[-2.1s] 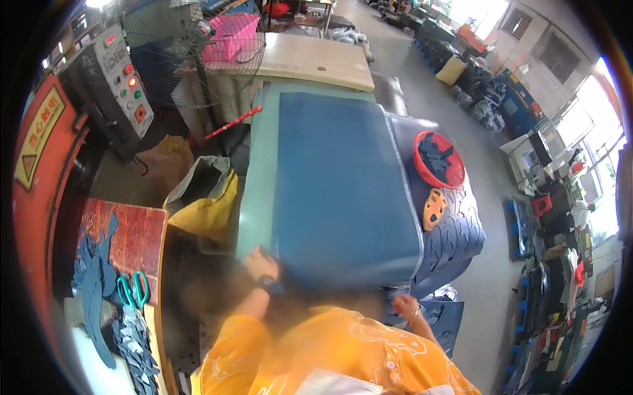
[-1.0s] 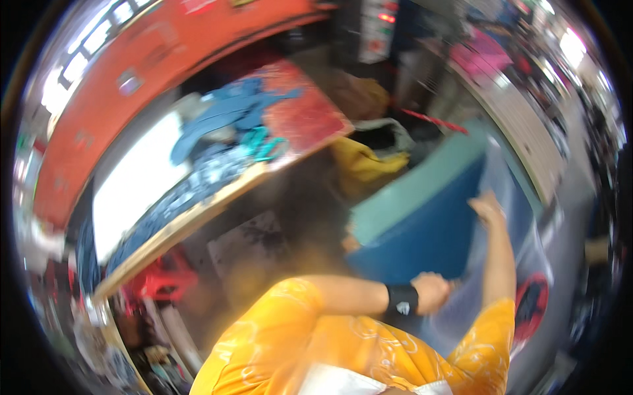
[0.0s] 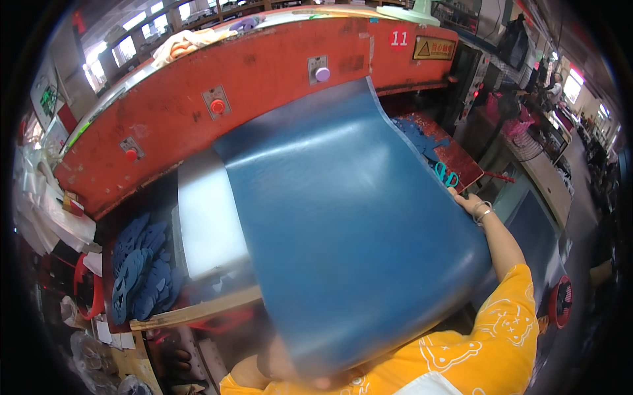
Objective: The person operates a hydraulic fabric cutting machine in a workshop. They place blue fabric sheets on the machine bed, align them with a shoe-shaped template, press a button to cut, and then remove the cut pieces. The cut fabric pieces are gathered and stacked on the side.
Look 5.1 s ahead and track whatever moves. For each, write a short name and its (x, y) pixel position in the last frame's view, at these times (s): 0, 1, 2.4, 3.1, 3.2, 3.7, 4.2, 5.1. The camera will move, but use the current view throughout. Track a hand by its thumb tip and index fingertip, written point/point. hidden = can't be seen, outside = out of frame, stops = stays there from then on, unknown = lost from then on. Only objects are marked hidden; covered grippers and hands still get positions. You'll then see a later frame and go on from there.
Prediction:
large blue fabric sheet: (351, 227) (293, 216) (268, 193) (275, 192) (275, 191) (275, 189) (275, 192) (289, 186)
grey shoe-shaped cutting die: (381, 135) (381, 135) (381, 135) (379, 137) (379, 138) (385, 143) (383, 140) (227, 198)
left hand: (334, 380)/(356, 343) (192, 259)/(194, 267) (183, 237)/(178, 234) (189, 236)/(184, 231) (190, 235)/(185, 229) (189, 238)/(183, 234) (195, 234)/(189, 229) (222, 267)/(212, 252)
right hand: (450, 196)/(462, 198) (359, 140)/(368, 151) (392, 105)/(398, 87) (388, 162)/(385, 137) (389, 160)/(387, 134) (390, 161)/(380, 132) (385, 144)/(378, 131) (230, 223)/(224, 192)

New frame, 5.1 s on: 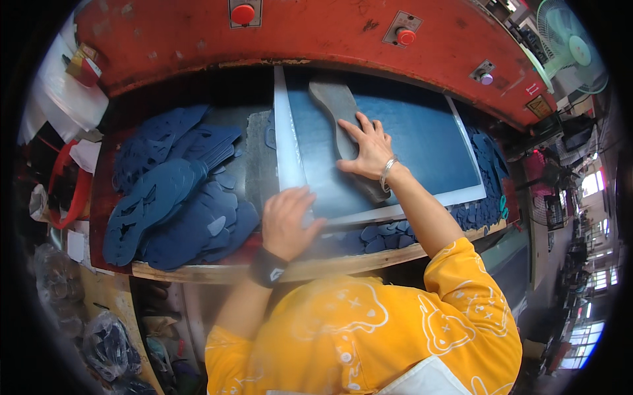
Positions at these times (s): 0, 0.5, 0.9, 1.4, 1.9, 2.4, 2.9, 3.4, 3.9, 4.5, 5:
grey shoe-shaped cutting die: (348, 136) (323, 138) (322, 129) (326, 94) (326, 94) (326, 94) (326, 94) (343, 131) (375, 136) (373, 102) (373, 102)
wood-edged sliding tray with white cutting board: (366, 217) (366, 217) (358, 219) (353, 151) (342, 112) (348, 108) (355, 146) (371, 212) (371, 212) (365, 154) (363, 102)
left hand: (320, 220)/(312, 198) (321, 221)/(311, 199) (317, 207)/(309, 187) (334, 177)/(332, 175) (335, 128)/(328, 131) (336, 128)/(328, 131) (345, 174)/(335, 177) (342, 200)/(316, 163) (341, 210)/(326, 180) (365, 193)/(366, 186) (354, 130)/(349, 130)
right hand: (341, 167)/(343, 126) (311, 164)/(316, 128) (312, 156)/(318, 116) (488, 83)/(504, 91) (443, 103)/(452, 96) (389, 152)/(395, 133) (368, 121)/(370, 94) (341, 156)/(336, 114) (363, 166)/(364, 128) (471, 88)/(489, 91) (450, 99)/(459, 93)

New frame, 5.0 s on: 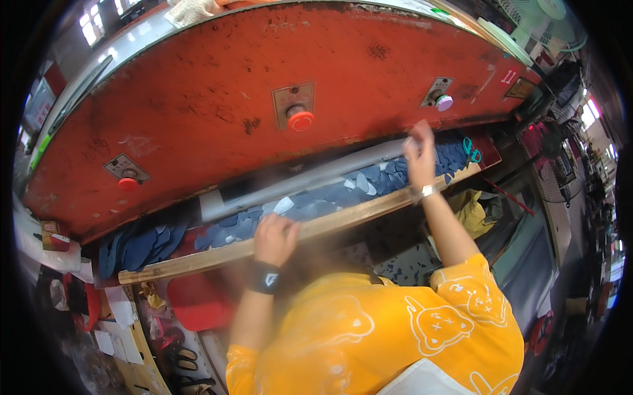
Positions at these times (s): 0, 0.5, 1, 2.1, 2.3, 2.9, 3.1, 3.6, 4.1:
grey shoe-shaped cutting die: (300, 196) (300, 196) (300, 196) (358, 202) (355, 189) hidden hidden hidden (341, 175)
wood-edged sliding tray with white cutting board: (302, 183) (306, 178) (314, 226) (342, 286) (338, 261) (348, 178) (345, 175) (356, 184) (362, 257)
left hand: (296, 225)/(292, 226) (295, 222)/(287, 227) (312, 263)/(303, 271) (329, 309)/(327, 302) (350, 301)/(351, 297) (323, 222)/(312, 228) (324, 222)/(311, 229) (331, 232)/(318, 241) (353, 269)/(350, 255)
right hand: (404, 141)/(416, 124) (357, 225)/(361, 206) (340, 214)/(345, 182) (366, 208)/(372, 171) (422, 140)/(442, 122) (396, 192)/(400, 181) (389, 219)/(395, 206) (395, 231)/(397, 217) (334, 204)/(337, 158)

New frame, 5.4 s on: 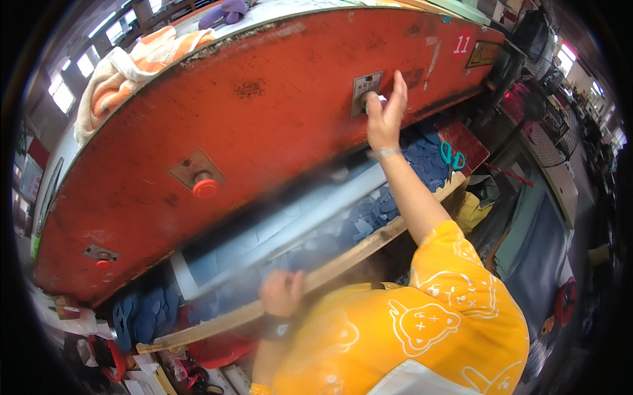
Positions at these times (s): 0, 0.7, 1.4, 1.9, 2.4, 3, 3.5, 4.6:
large blue fabric sheet: (272, 232) (272, 232) (272, 232) (272, 232) (280, 224) (297, 221) (325, 208) (310, 221)
grey shoe-shaped cutting die: hidden hidden (325, 174) (394, 167) (419, 162) stops
wood-edged sliding tray with white cutting board: (282, 242) (284, 228) (303, 280) (335, 313) stops
stack of teal perforated shoe cutouts: (124, 318) (124, 318) (124, 318) (124, 318) (124, 318) (145, 319) (151, 315) (141, 325)
left hand: (299, 273)/(291, 281) (300, 269)/(292, 276) (304, 308)/(300, 309) (221, 321)/(204, 310) (208, 295)/(197, 285) (136, 317)/(126, 311) (120, 315)/(116, 303) (150, 307)/(136, 294)
right hand: (367, 98)/(398, 77) (362, 255)/(363, 235) (318, 201)/(323, 160) (403, 191)/(397, 162) (373, 176)/(383, 163) (421, 191)/(427, 176) (433, 186)/(434, 176) (424, 193)/(424, 181)

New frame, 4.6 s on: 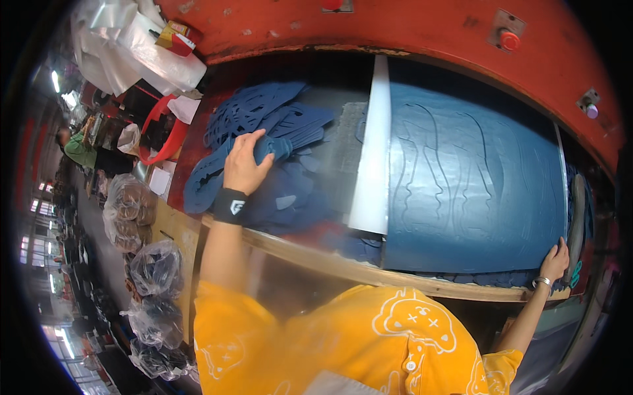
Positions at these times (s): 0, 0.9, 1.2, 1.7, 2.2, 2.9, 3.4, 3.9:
large blue fabric sheet: (473, 183) (460, 178) (461, 183) (477, 193) (501, 203) (500, 196) (490, 205) (489, 206)
stack of teal perforated shoe cutouts: (232, 166) (232, 170) (245, 169) stops
bunch of blue shoe-shaped fabric pieces: hidden hidden hidden hidden (539, 227) (542, 227) (565, 87) (496, 203)
left hand: (269, 154)/(261, 129) (269, 157)/(255, 133) (299, 193)/(278, 168) (331, 206)/(309, 183) (451, 224)/(462, 189) (545, 229)/(557, 219) (563, 113)/(569, 94) (479, 257)/(509, 252)
right hand: (557, 246)/(563, 238) (555, 239)/(563, 231) (552, 243)/(562, 238) (547, 252)/(537, 254) (535, 280)/(535, 266) (541, 272)/(537, 254) (517, 281)/(513, 263) (510, 276)/(505, 263)

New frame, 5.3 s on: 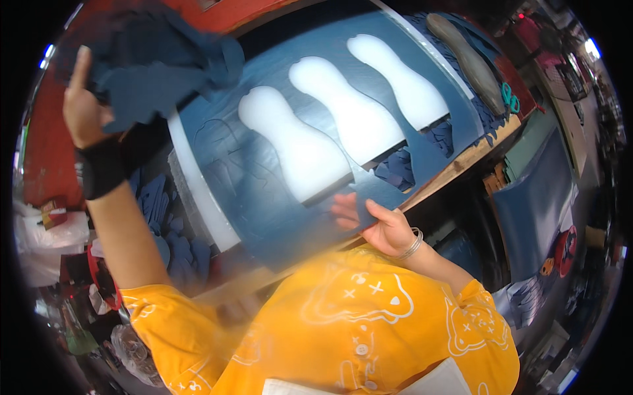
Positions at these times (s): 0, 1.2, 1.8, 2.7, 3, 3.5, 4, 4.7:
large blue fabric sheet: (331, 138) (322, 138) (320, 134) (310, 116) stops
bunch of blue shoe-shaped fabric pieces: (153, 67) (241, 181) (230, 180) (91, 137) (249, 68) (323, 115) (365, 110) (377, 122)
left hand: (91, 65)/(100, 51) (291, 258)/(280, 211) (247, 215)/(249, 203) unknown
right hand: (364, 203)/(341, 196) (306, 239)/(303, 227) (293, 240)/(277, 234) (369, 148)/(335, 77) (358, 104)/(333, 87) (390, 105)/(375, 93) (393, 85)/(355, 80) (442, 44)/(417, 41)

